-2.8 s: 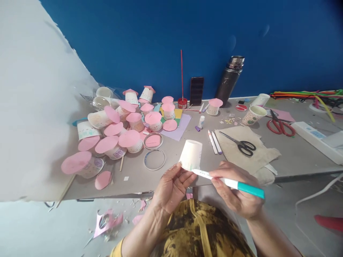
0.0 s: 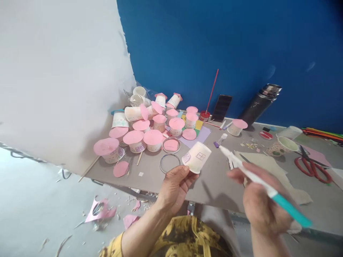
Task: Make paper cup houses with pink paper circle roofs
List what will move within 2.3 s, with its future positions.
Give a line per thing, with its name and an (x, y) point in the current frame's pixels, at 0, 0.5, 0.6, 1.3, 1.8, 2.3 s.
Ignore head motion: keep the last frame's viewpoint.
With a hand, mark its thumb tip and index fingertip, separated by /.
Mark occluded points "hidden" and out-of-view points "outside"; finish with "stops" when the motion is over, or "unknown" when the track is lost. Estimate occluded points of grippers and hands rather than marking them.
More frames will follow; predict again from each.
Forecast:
white paper cup with drawn windows: (197, 157) (189, 158) (191, 159) (197, 159) stops
white marker with teal cap: (235, 179) (226, 195) (228, 193) (232, 189) (229, 188) (249, 187)
left hand: (190, 167)/(190, 168) (193, 173)/(191, 173) (194, 173)/(192, 174) (194, 170)/(190, 174) (195, 173)/(192, 175) (191, 168)/(188, 171)

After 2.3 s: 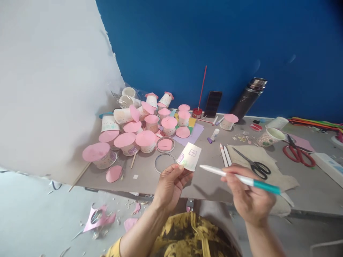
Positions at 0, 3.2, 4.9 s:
white paper cup with drawn windows: (189, 156) hidden (183, 140)
white marker with teal cap: (240, 179) (287, 132) (287, 132)
long red paintbrush: (203, 88) (203, 88) (254, 87)
right hand: (226, 174)/(223, 171) (205, 94)/(208, 92) (254, 76)/(245, 92)

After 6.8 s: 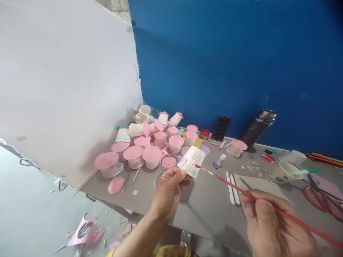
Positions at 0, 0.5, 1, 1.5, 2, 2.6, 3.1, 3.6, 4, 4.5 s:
white paper cup with drawn windows: (192, 161) (193, 161) (195, 163) (196, 164) (198, 167) (218, 190) (207, 176) (202, 171) (201, 172) (203, 175)
long red paintbrush: (265, 205) (274, 209) (280, 212) (283, 213) (302, 212) (266, 204) (314, 231) (285, 242) (289, 240) (301, 246)
left hand: (188, 170)/(184, 176) (186, 170)/(184, 174) (183, 169)/(184, 170) (183, 171)/(184, 169) (186, 173)/(186, 171) (202, 186)/(203, 189) (194, 184)/(194, 185) (188, 179)/(190, 178) (188, 179)/(190, 179) (189, 182)/(190, 180)
right hand: (260, 198)/(251, 196) (270, 201)/(260, 200) (271, 205)/(262, 202) (277, 208)/(267, 205) (291, 203)/(279, 201) (234, 182)/(235, 171) (273, 193)/(263, 181) (268, 232)/(255, 221) (275, 233)/(263, 223) (289, 238)/(275, 228)

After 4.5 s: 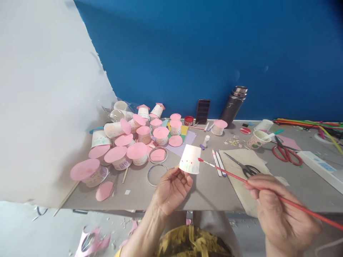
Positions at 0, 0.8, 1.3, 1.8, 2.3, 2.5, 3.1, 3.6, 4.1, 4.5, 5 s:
white paper cup with drawn windows: (190, 159) (187, 159) (184, 159) (183, 162) (184, 164) (184, 165) (184, 166) (181, 162) (174, 160) (174, 166) (178, 169)
long red paintbrush: (268, 193) (274, 197) (272, 199) (278, 197) (277, 199) (276, 199) (276, 199) (285, 158) (293, 125) (233, 89) (195, 98)
left hand: (179, 169)/(179, 167) (178, 170)/(177, 167) (179, 171)/(180, 164) (180, 173)/(181, 165) (182, 174)/(181, 167) (183, 173)/(181, 168) (182, 175)/(181, 168) (177, 172)/(176, 167) (168, 169)/(167, 165) (166, 172)/(163, 170) (169, 173)/(166, 172)
right hand: (260, 190)/(250, 186) (263, 193)/(253, 188) (259, 192)/(248, 186) (272, 191)/(259, 187) (277, 195)/(262, 191) stops

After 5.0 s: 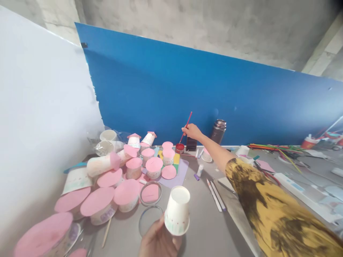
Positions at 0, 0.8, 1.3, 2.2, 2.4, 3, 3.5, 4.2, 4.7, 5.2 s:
white paper cup with drawn windows: (178, 211) (186, 191) (194, 190) (186, 195) stops
long red paintbrush: (186, 128) (197, 141) stops
pink paper circle: (169, 172) (169, 172) (169, 172) (169, 172) (169, 172) (169, 172) (169, 172) (169, 172) (168, 173) (184, 184)
left hand: (168, 218)/(164, 218) (183, 206)/(178, 209) (176, 223)/(167, 209) (163, 242)/(169, 234) (165, 239)/(171, 232) (158, 245)/outside (164, 243)/outside (166, 249)/outside (165, 248)/outside (158, 216)/(161, 208)
right hand: (181, 130)/(182, 127) (203, 186)/(196, 174) (198, 191)/(197, 179) (228, 243)/(224, 244) (215, 237)/(212, 240) (212, 235)/(208, 239) (201, 179)/(201, 183) (172, 164)/(173, 163) (170, 165)/(171, 164) (192, 180)/(194, 183)

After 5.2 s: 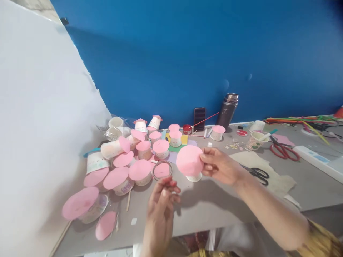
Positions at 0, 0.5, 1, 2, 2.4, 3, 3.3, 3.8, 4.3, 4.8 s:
pink paper circle: (190, 161) (212, 152) (223, 150) (194, 143) (192, 142) (188, 144) (188, 145) (189, 149) stops
white glue stick: (210, 146) (210, 146) (210, 146) (210, 146) (208, 148) (222, 143) (213, 147) (198, 147) (194, 146) (197, 149)
left hand: (168, 189)/(171, 182) (208, 164)/(204, 163) (204, 144)/(202, 156) (191, 143)/(184, 148) (189, 143)/(182, 150) (181, 145)/(179, 149) (180, 147)/(176, 150) (186, 148)/(185, 142) stops
right hand: (198, 156)/(201, 159) (220, 152)/(219, 158) (229, 158)/(224, 161) (244, 146)/(242, 148) (207, 144)/(207, 140) (218, 141)/(212, 142) (210, 147)/(209, 144) (196, 149)/(195, 146) (191, 146)/(190, 144) (196, 148)/(197, 148)

